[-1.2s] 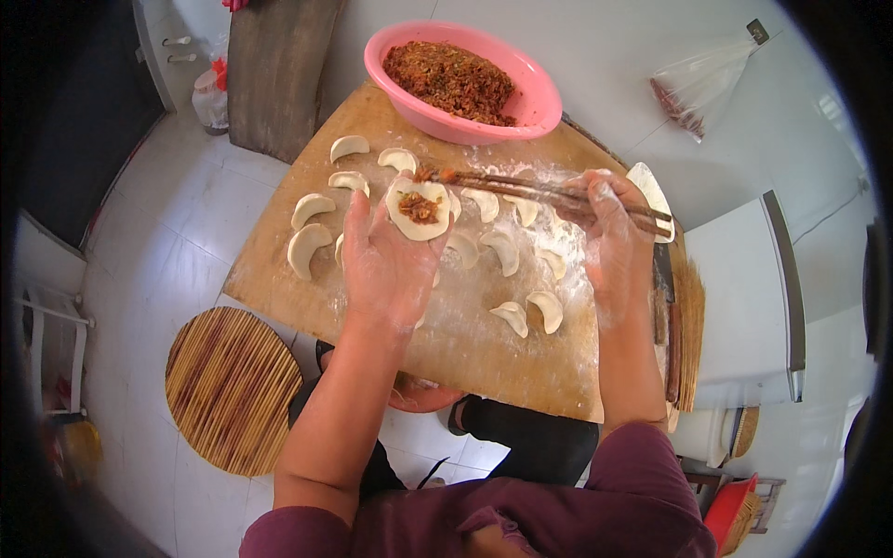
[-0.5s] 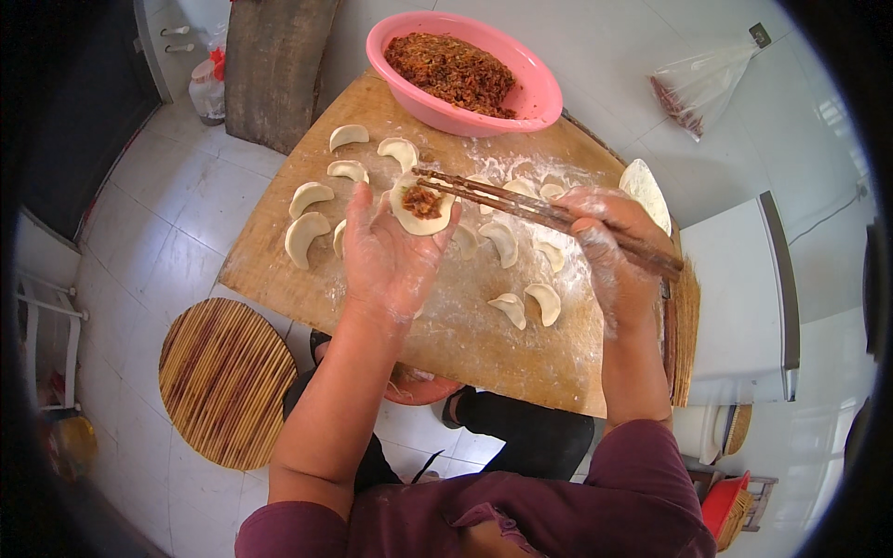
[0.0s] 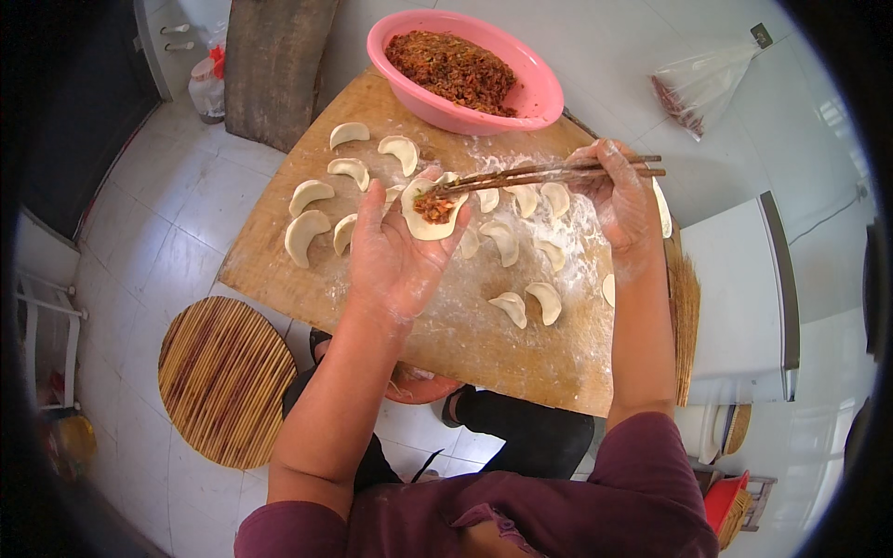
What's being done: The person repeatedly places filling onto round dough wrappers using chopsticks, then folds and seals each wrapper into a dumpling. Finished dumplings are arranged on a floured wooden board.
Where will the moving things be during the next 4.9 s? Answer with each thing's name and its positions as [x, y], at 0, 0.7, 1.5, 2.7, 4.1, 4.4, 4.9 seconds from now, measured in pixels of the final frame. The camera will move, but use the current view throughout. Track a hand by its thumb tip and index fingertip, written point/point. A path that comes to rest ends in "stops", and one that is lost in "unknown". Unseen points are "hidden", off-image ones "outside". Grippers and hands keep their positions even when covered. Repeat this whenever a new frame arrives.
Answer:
pair of brown wooden chopsticks: [544, 174] [573, 98] [552, 109] [530, 267] [555, 149] [542, 178] [550, 174]
right hand: [601, 144]/[585, 149] [610, 91]/[602, 92] [568, 101]/[564, 99] [524, 316]/[543, 294] [612, 137]/[598, 144] [591, 147]/[576, 152] [592, 141]/[577, 147]

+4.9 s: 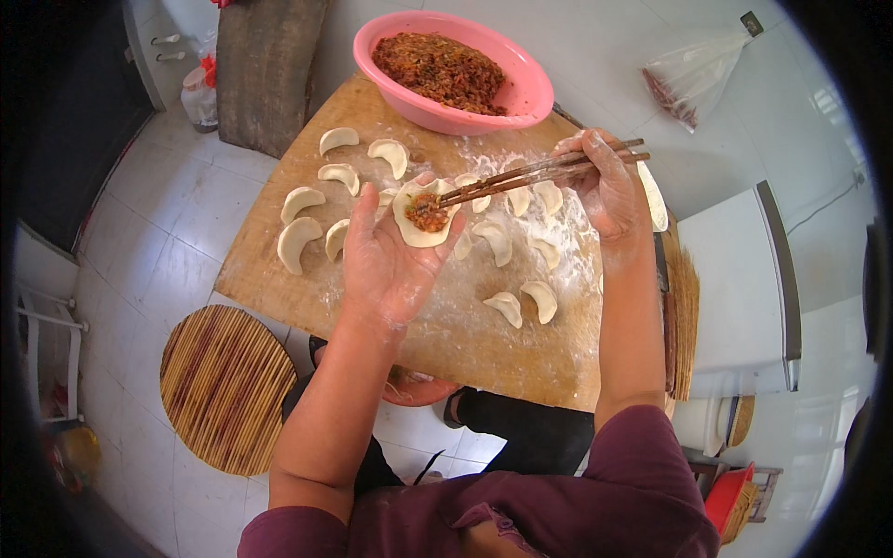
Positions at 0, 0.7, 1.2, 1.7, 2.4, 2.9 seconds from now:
pair of brown wooden chopsticks: [541, 172] [534, 154] [555, 114] [509, 90] [523, 100] [523, 100]
round dough wrapper with filling: [426, 213] [439, 222] [429, 215] [429, 208] [486, 233] [480, 245]
left hand: [368, 187]/[427, 177] [387, 183]/[451, 185] [377, 185]/[435, 181] [373, 186]/[435, 174] [457, 238]/[494, 201] [501, 262]/[488, 214]
right hand: [584, 136]/[569, 143] [562, 93]/[552, 106] [591, 79]/[579, 86] [509, 100]/[521, 93] [495, 273]/[500, 261] [516, 256]/[522, 246]

